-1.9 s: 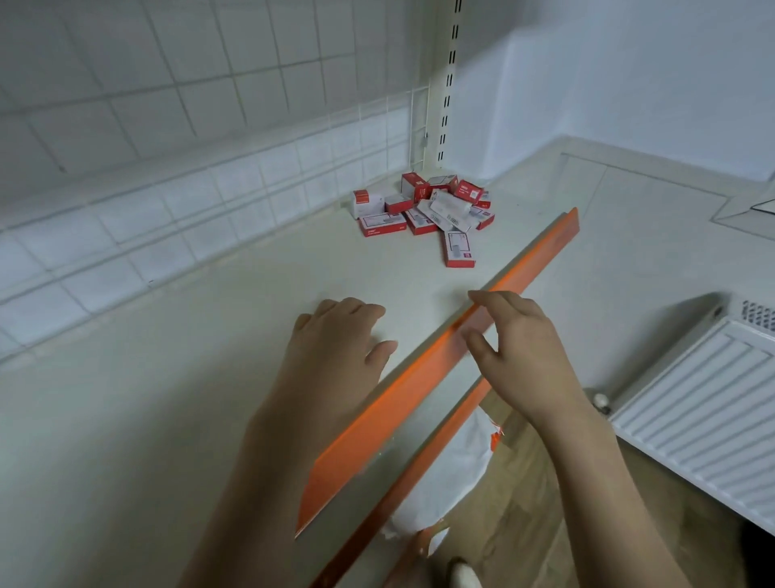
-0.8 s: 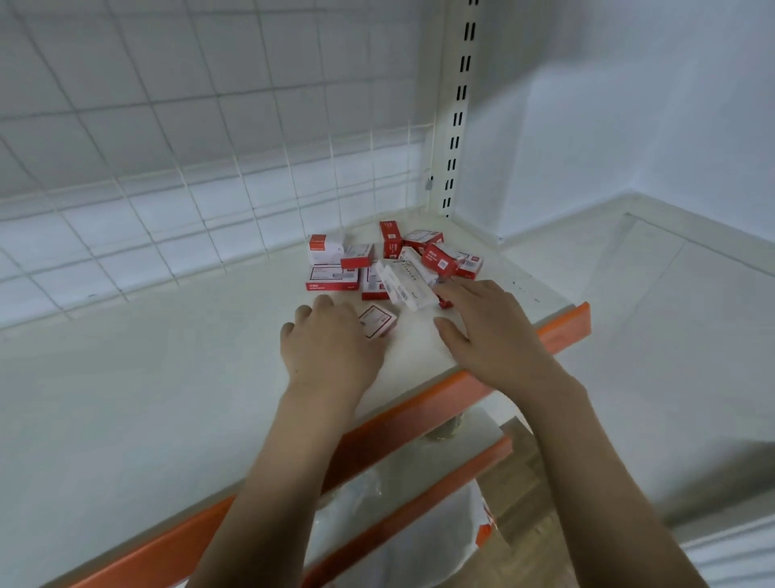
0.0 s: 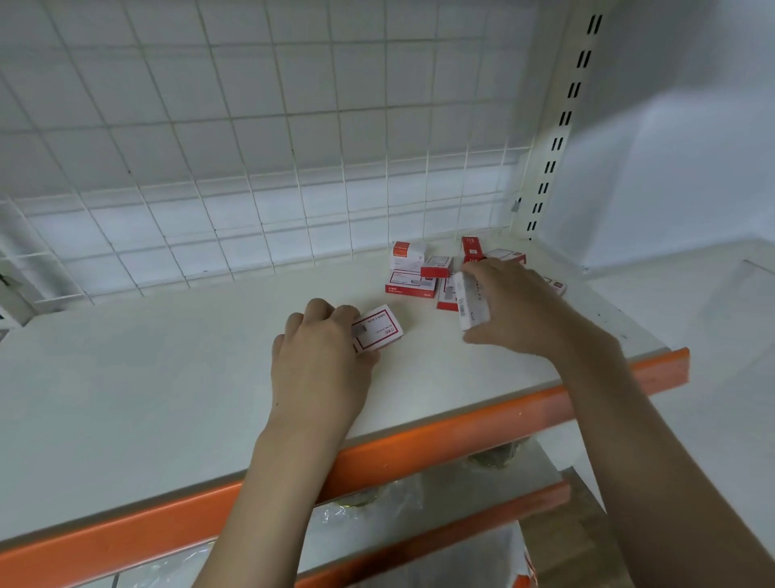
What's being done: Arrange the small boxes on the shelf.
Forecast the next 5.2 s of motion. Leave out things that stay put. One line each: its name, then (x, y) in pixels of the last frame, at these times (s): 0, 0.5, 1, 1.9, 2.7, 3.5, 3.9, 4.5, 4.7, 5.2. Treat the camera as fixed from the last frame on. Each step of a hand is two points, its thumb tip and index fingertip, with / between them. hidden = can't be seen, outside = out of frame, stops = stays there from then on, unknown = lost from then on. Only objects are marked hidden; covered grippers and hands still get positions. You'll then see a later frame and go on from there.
flat red-and-white staple box: (374, 330) (276, 363) (36, 389) outside outside outside outside outside outside outside
white STAPLES box: (470, 299) (379, 347) (141, 371) outside outside outside outside outside outside outside
left hand: (372, 338)/(357, 301) (268, 393)/(260, 349) (21, 431)/(11, 373) outside outside outside outside outside outside outside
right hand: (457, 334)/(459, 261) (364, 379)/(357, 303) (131, 366)/(131, 338) outside outside outside outside outside outside outside

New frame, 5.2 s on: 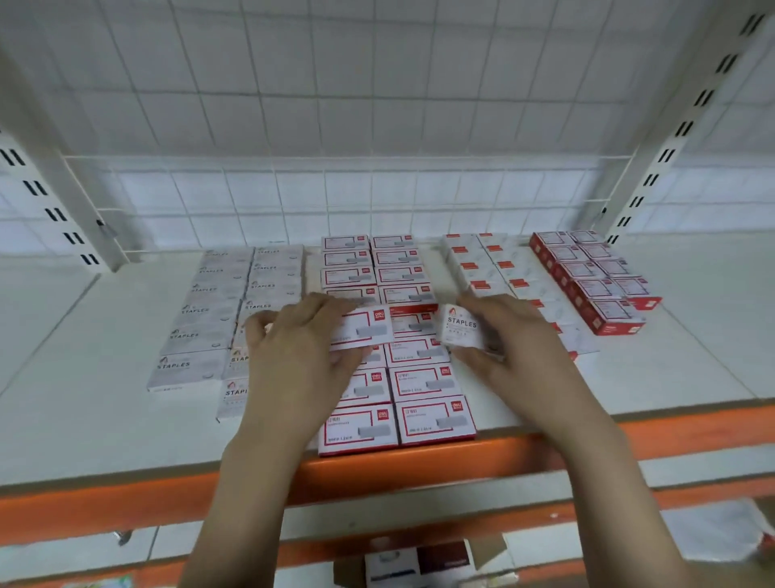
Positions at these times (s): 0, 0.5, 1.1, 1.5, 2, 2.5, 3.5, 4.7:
flat red-and-white staple box: (358, 327) (423, 324) (418, 320) (407, 321) (407, 321) (407, 321) (407, 321) hidden
white STAPLES box: (465, 327) (514, 332) (501, 326) (437, 329) (188, 387) (138, 428) (168, 417) hidden
left hand: (364, 349)/(353, 309) (428, 336)/(416, 293) (417, 323)/(411, 291) (344, 313)/(340, 274) (137, 397)/(145, 369) (114, 430)/(123, 402) (369, 348)/(364, 321) outside
right hand: (453, 346)/(448, 296) (507, 355)/(498, 306) (490, 347)/(484, 297) (428, 345)/(419, 292) (190, 408)/(195, 345) (179, 431)/(174, 394) (452, 357)/(464, 319) outside

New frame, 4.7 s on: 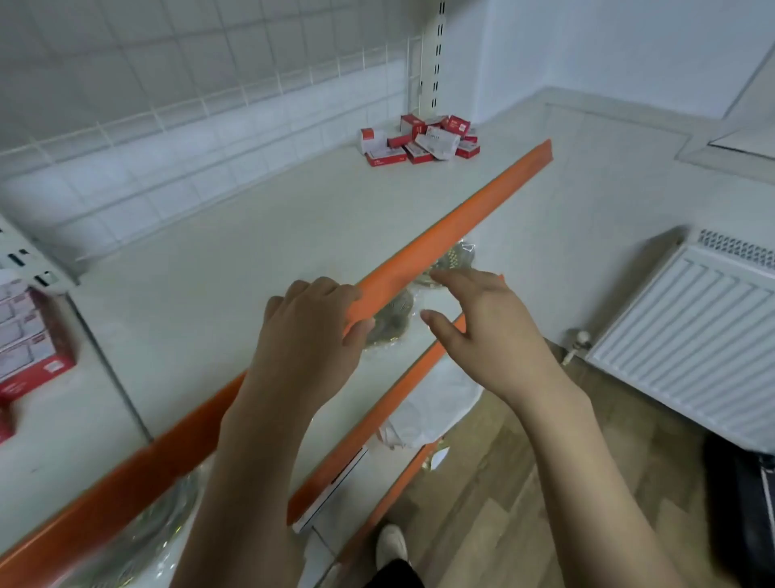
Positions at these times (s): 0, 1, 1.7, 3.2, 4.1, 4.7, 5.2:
small chunky red box: (455, 125) (455, 125) (455, 130) (448, 140) (191, 331) (176, 338) (32, 398)
white STAPLES box: (434, 144) (434, 144) (434, 144) (423, 143) (101, 378) (59, 408) outside
left hand: (366, 311)/(359, 285) (422, 175)/(408, 165) (433, 169)/(416, 161) (448, 150)/(400, 106) (127, 397)/(58, 349) (100, 403)/(26, 402) outside
right hand: (425, 310)/(430, 270) (461, 179)/(457, 162) (460, 145)/(439, 117) (436, 166)/(423, 133) (202, 362)/(168, 306) (187, 375)/(162, 325) (66, 421)/(36, 369)

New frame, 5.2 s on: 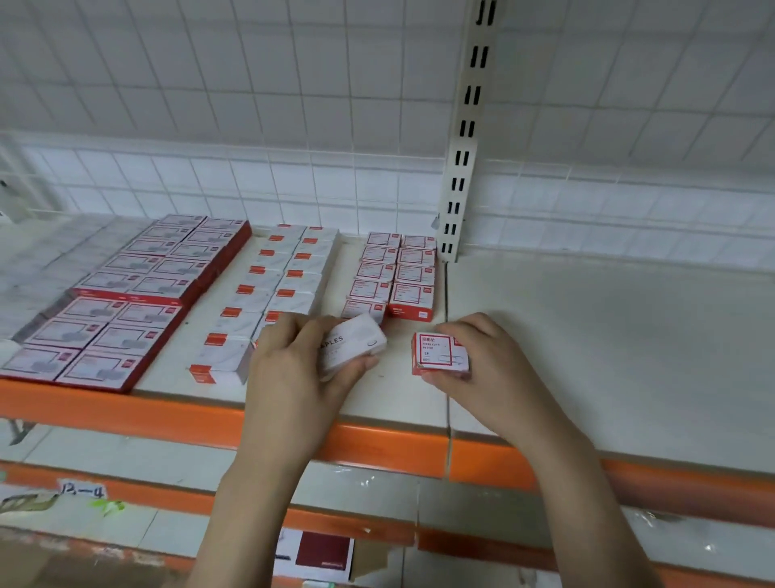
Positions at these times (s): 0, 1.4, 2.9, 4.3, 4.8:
small chunky red box: (440, 354) (401, 321) (410, 324) stops
white STAPLES box: (351, 342) (236, 308) outside hidden outside
left hand: (372, 356)/(338, 320) (260, 324)/(262, 290) outside outside (176, 366)/(211, 326)
right hand: (420, 368)/(428, 319) (379, 341)/(380, 315) (38, 332)/(66, 311) (29, 331)/(50, 304) (229, 400)/(254, 366)

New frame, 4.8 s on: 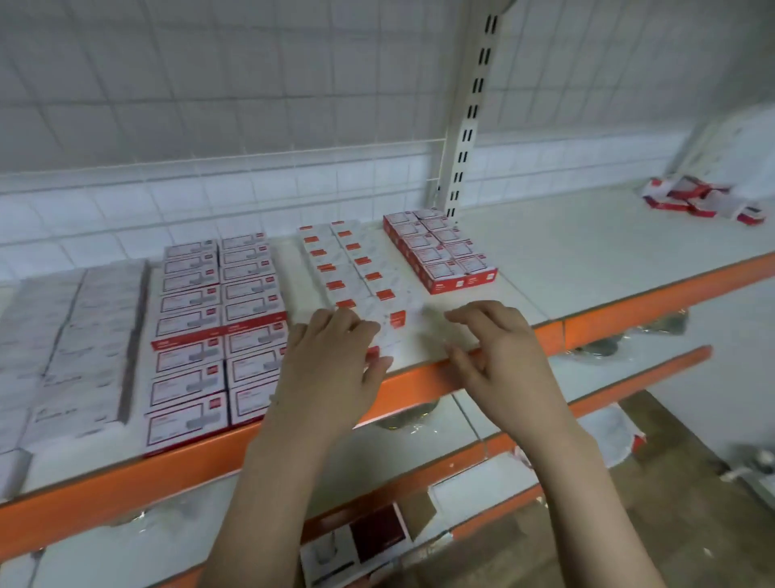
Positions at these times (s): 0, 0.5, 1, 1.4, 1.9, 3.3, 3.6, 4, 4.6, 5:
white box with orange patch: (655, 188) (655, 188) (655, 188) (655, 188) (666, 184) (671, 180) (682, 188) (666, 213) (589, 231) (562, 241)
flat red-and-white staple box: hidden (685, 192) (685, 192) (685, 192) (685, 192) (695, 182) (744, 177) (749, 199) (640, 220) (608, 230)
left hand: (396, 339)/(388, 304) (636, 330)/(615, 300) (682, 262)/(666, 236) (704, 207)/(691, 188) (667, 194)/(666, 171) (674, 182)/(676, 158) (690, 188)/(685, 167) (671, 228)/(673, 190) (618, 255)/(596, 214) (570, 255)/(557, 213)
right hand: (453, 346)/(445, 318) (708, 343)/(703, 319) (736, 279)/(732, 256) (747, 234)/(741, 214) outside/(764, 200) (691, 194)/(674, 170) (730, 193)/(717, 158) (731, 218)/(724, 184) (623, 253)/(616, 206) (606, 238)/(592, 211)

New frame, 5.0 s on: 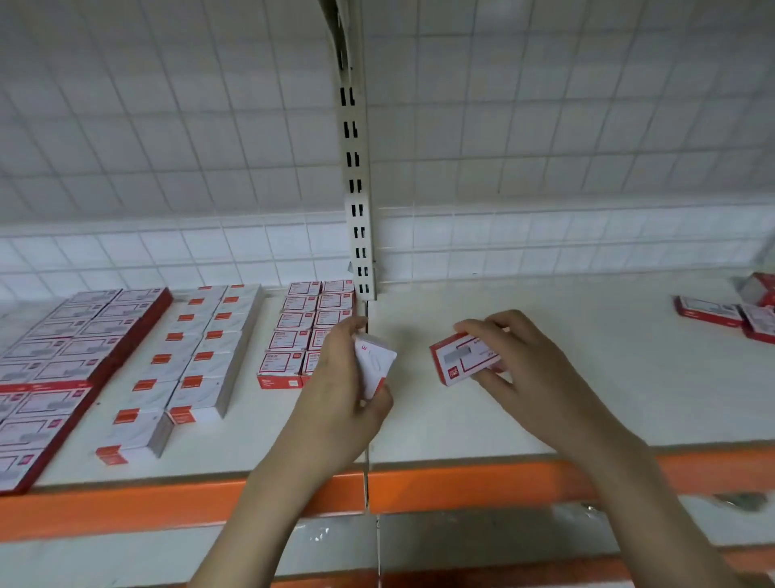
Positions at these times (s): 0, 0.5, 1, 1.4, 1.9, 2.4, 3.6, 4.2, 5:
white box with orange patch: (373, 364) (345, 379) (250, 396) (159, 430) (166, 435) (173, 435) (48, 440) stops
flat red-and-white staple box: (466, 356) (451, 363) (365, 374) (262, 378) (248, 414) (247, 421) (5, 434) outside (8, 418)
left hand: (387, 383)/(374, 325) (357, 398)/(347, 366) (256, 416)/(258, 355) (182, 451)/(197, 394) (173, 453)/(194, 424) (179, 451)/(202, 411) outside outside outside
right hand: (474, 366)/(454, 325) (453, 382)/(442, 340) (361, 391)/(350, 346) (252, 399)/(259, 347) (238, 436)/(247, 377) (235, 443)/(246, 380) (11, 422)/outside outside outside/(4, 394)

